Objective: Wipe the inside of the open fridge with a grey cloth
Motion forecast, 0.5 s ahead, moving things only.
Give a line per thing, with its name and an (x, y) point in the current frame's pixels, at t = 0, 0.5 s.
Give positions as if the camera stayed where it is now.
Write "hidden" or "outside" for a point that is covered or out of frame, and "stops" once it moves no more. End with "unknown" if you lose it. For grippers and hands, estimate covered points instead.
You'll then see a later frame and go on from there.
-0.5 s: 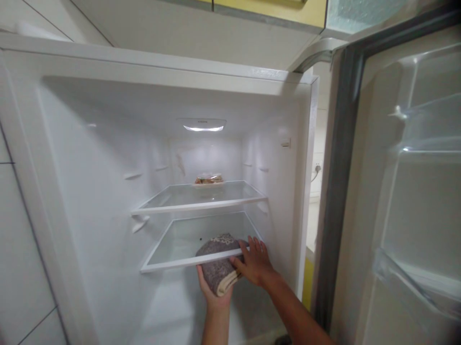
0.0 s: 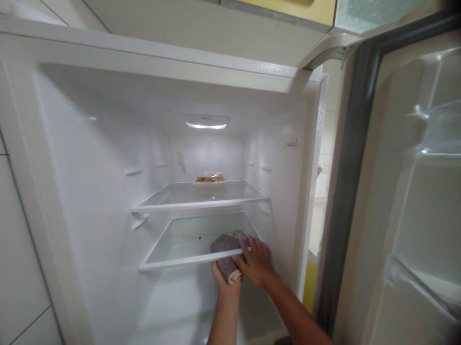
grey cloth with beige trim: (195, 267) (169, 276)

